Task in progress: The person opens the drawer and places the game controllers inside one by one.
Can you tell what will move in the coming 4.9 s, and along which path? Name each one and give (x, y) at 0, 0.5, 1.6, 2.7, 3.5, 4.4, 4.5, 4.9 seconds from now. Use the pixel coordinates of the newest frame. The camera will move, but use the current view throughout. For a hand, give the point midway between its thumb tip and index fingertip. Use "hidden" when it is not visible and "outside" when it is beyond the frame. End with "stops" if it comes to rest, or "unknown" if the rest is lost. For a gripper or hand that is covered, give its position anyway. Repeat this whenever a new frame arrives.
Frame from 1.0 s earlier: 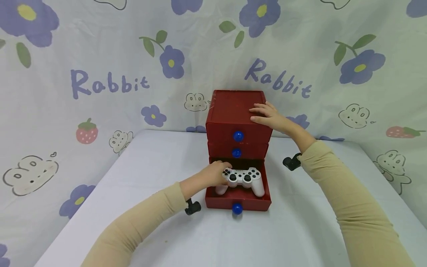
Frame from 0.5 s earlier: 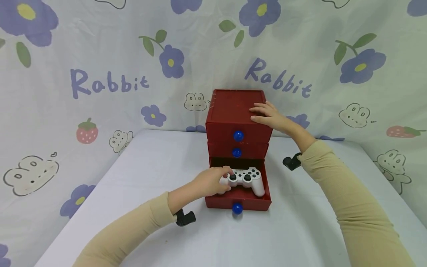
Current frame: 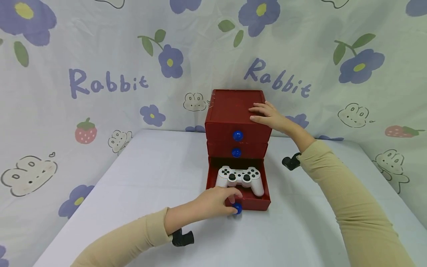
white game controller: (239, 179) (239, 179) (239, 172) (238, 162) hidden hidden hidden hidden
red drawer with blue knob: (238, 202) (238, 202) (237, 195) (236, 179) (236, 169) (237, 164) stops
left hand: (232, 206) (234, 214) (235, 206) (234, 188) (235, 175) (234, 169) stops

